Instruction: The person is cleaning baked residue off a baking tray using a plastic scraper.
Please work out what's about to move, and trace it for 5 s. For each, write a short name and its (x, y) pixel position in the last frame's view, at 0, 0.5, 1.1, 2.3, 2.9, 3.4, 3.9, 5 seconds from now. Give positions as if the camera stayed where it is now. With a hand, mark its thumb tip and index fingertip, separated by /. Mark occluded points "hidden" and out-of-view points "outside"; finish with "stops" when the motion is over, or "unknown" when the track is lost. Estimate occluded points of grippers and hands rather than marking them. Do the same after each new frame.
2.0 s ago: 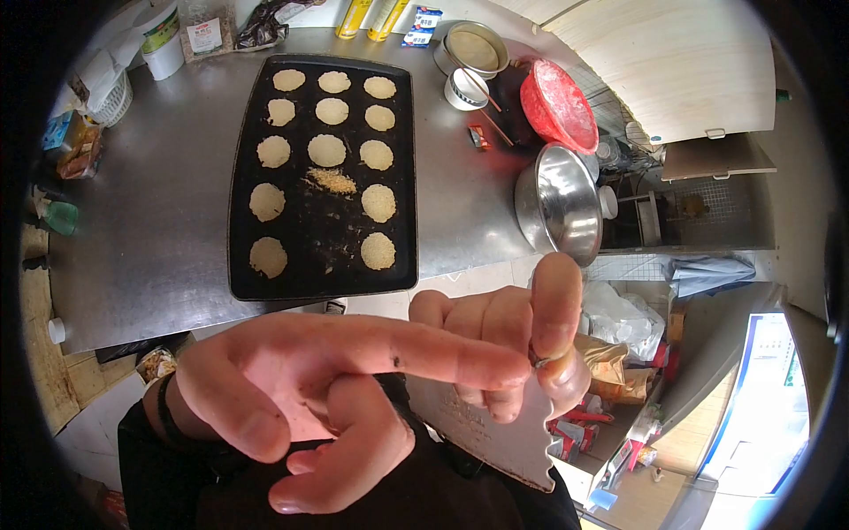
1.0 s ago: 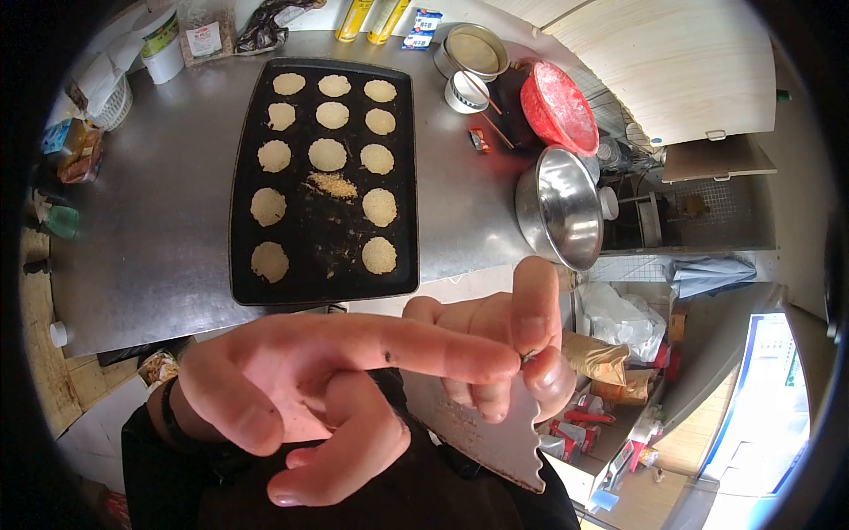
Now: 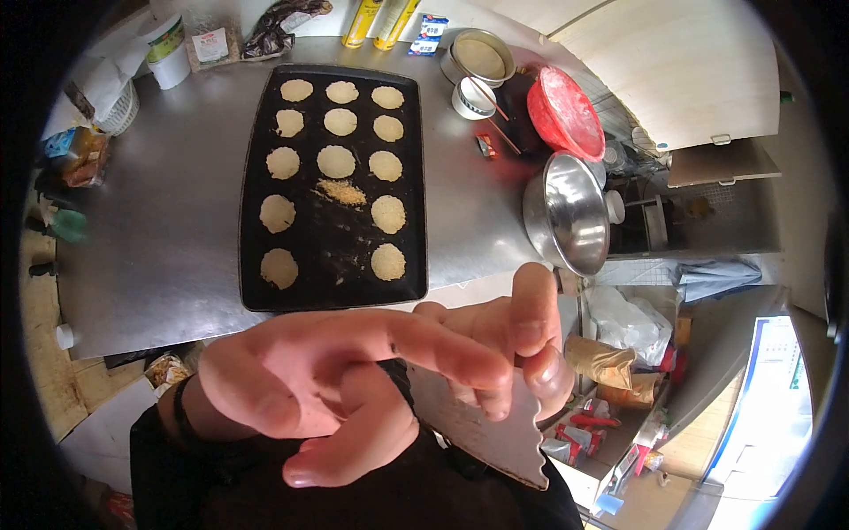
white plastic scraper with wavy edges: (480, 424) (506, 377) (496, 370) (358, 370) (352, 362) (349, 355) (346, 359) (383, 281)
left hand: (277, 420)/(486, 371) (114, 273)/(153, 275) (124, 290)/(136, 286) (350, 392)/(349, 384) (341, 382)/(340, 375) (338, 377)/(338, 370) (317, 372)/(316, 368) (212, 308)/(191, 298)
right hand: (558, 365)/(523, 341) (593, 309)/(586, 295) (566, 297)/(556, 296) (380, 342)/(371, 346) (371, 342)/(364, 347) (367, 338)/(361, 343) (355, 352)/(362, 349) (377, 260)/(413, 257)

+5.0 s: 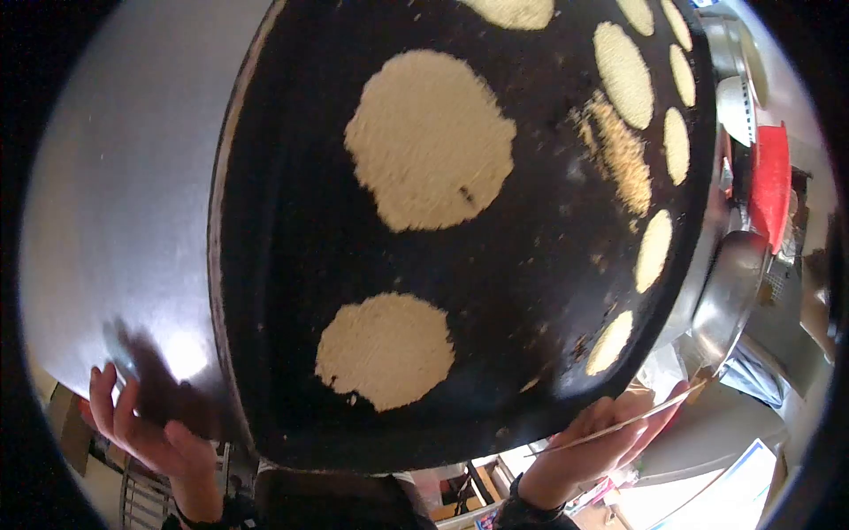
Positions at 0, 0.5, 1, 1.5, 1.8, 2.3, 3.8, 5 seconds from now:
white plastic scraper with wavy edges: (617, 424) (614, 433) (614, 436) (612, 433) (604, 429) (596, 411) (634, 221) (625, 209)
left hand: (169, 428)/(117, 374) (162, 411)/(127, 377) (160, 412)/(135, 376) (164, 410)/(137, 376) (161, 420)/(129, 377) (154, 414)/(137, 385) (149, 407)/(139, 386) (155, 400)/(139, 374)
right hand: (654, 416)/(670, 384) (648, 426)/(678, 390) (640, 425)/(669, 399) (637, 431)/(661, 408) (637, 437)/(661, 405) (627, 413)/(665, 386) (644, 253)/(724, 207) (660, 253)/(688, 154)

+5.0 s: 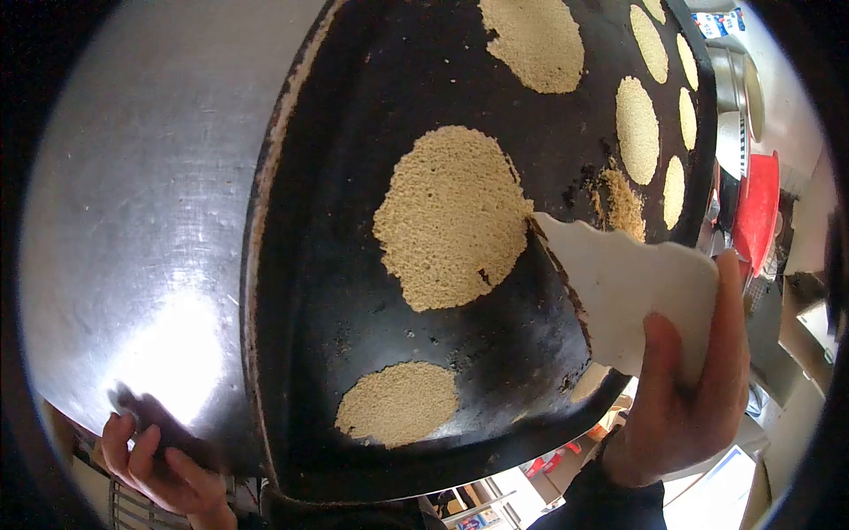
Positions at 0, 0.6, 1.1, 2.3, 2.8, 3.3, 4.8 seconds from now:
white plastic scraper with wavy edges: (629, 294) (614, 327) (607, 356) (606, 247) (579, 214) (473, 191) (426, 464)
black baking tray: (577, 185) (577, 185) (577, 185) (605, 170) (605, 176) stops
left hand: (163, 450)/(142, 423) (167, 449)/(145, 423) (167, 445)/(148, 421) (335, 437)/(243, 368) (374, 448)/(248, 375) (361, 449)/(244, 374) (299, 451)/(251, 362)
right hand: (653, 332)/(698, 256) (626, 351)/(688, 296) (616, 373)/(677, 331) (633, 247)/(657, 220) (607, 203)/(632, 184) (518, 177)/(553, 184) (384, 487)/(375, 452)

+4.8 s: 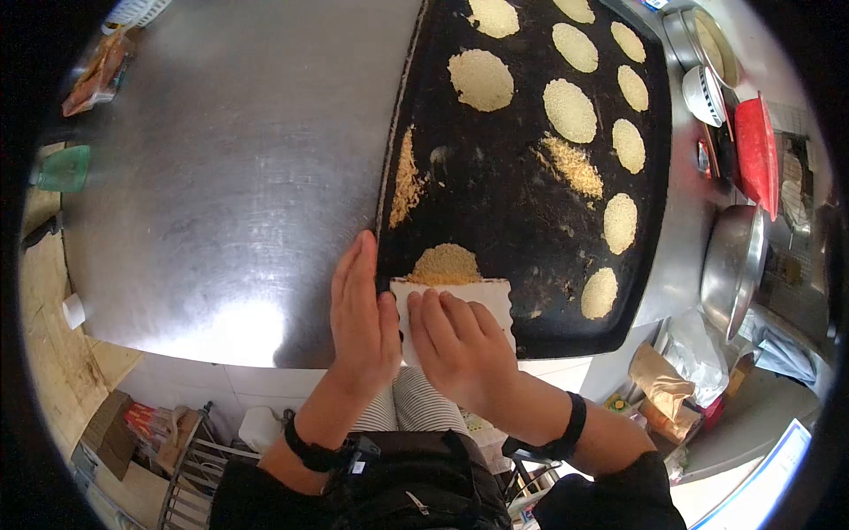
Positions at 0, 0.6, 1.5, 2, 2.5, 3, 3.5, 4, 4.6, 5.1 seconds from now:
white plastic scraper with wavy edges: (454, 315) (452, 305) (467, 276) (464, 323) (470, 287) (470, 387) (457, 262) (442, 200) (475, 204) (469, 194)
black baking tray: (547, 148) (556, 163) (554, 160) (557, 158) (560, 152) (549, 206) (525, 203) (524, 185) (520, 183) (518, 174)
left hand: (382, 291)/(366, 240) (386, 313)/(366, 244) (382, 317)/(371, 267) (382, 318)/(369, 268) (382, 320)/(369, 270) (372, 387)/(355, 352) (407, 416)/(423, 399) (400, 419)/(418, 400) (400, 409)/(420, 390) (403, 411)/(424, 393)
right hand: (430, 340)/(423, 300) (427, 325)/(419, 289) (464, 299)/(451, 280) (469, 332)/(468, 322) (452, 310)/(452, 296) (470, 400)/(464, 382) (458, 278)/(461, 259) (451, 223)/(454, 203) (480, 216)/(479, 198) (480, 224)/(478, 209)

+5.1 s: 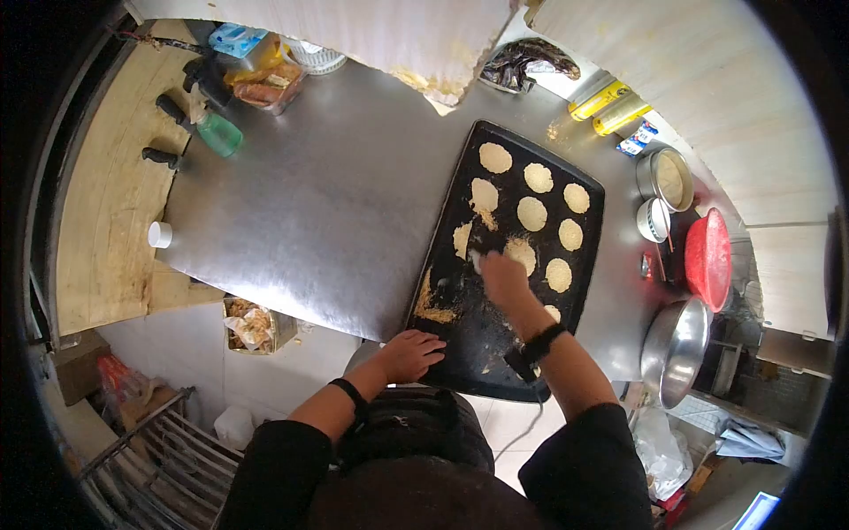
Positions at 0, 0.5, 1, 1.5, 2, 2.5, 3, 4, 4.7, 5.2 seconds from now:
white plastic scraper with wavy edges: (486, 262) (471, 269) (467, 270) (477, 193) (474, 207) (503, 149) (494, 169) (510, 297) (516, 213) (527, 150)
black baking tray: (509, 260) (510, 261) (508, 260) (513, 259) (515, 264) (518, 262) (515, 258) (514, 262) (506, 237) (499, 237)
left hand: (427, 367)/(442, 356) (426, 365)/(441, 355) (427, 367)/(443, 354) (427, 367)/(444, 355) (425, 369)/(446, 356) (429, 370)/(448, 358) (431, 365)/(448, 356) (430, 363)/(449, 355) (447, 357)/(461, 347) (446, 360)/(464, 347)
right hand: (487, 276)/(488, 270) (474, 275)/(475, 268) (470, 272)/(470, 264) (470, 194)/(471, 193) (470, 212)/(470, 209) (489, 146)/(488, 143) (489, 174)/(491, 173) (506, 302)/(509, 291) (507, 217)/(512, 211) (520, 150)/(520, 145)

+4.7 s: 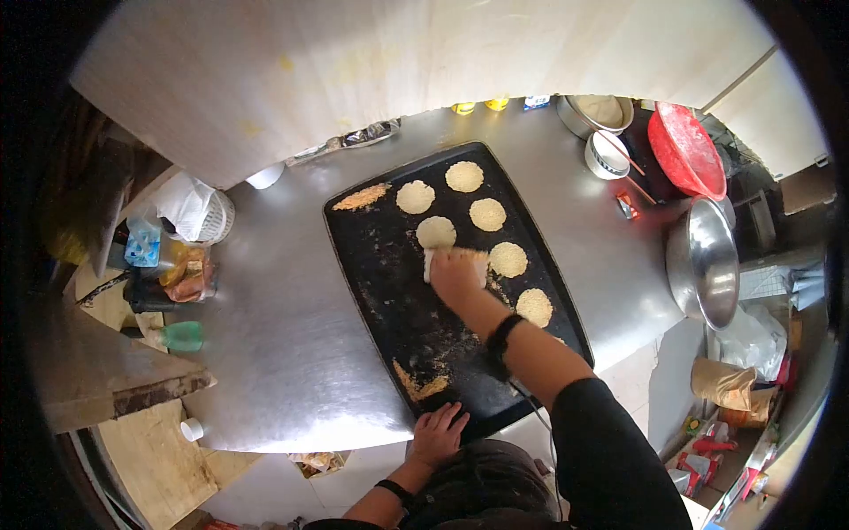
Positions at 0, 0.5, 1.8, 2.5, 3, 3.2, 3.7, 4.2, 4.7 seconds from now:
white plastic scraper with wavy edges: (448, 265) (427, 190) (500, 337) (482, 323) (453, 322) (458, 348) (466, 303) (452, 275) (461, 279)
black baking tray: (456, 289) (451, 291) (465, 330) (458, 333) (455, 332) stops
left hand: (458, 431)/(467, 416) (460, 433)/(469, 415) (456, 448)/(466, 428) stops
right hand: (442, 274)/(444, 265) (419, 196)/(419, 189) (501, 353)/(493, 338) (480, 336)/(476, 324) (455, 336)/(452, 324) (457, 354)/(456, 343) (458, 310)/(454, 300) (448, 283)/(447, 277) (460, 287)/(457, 281)

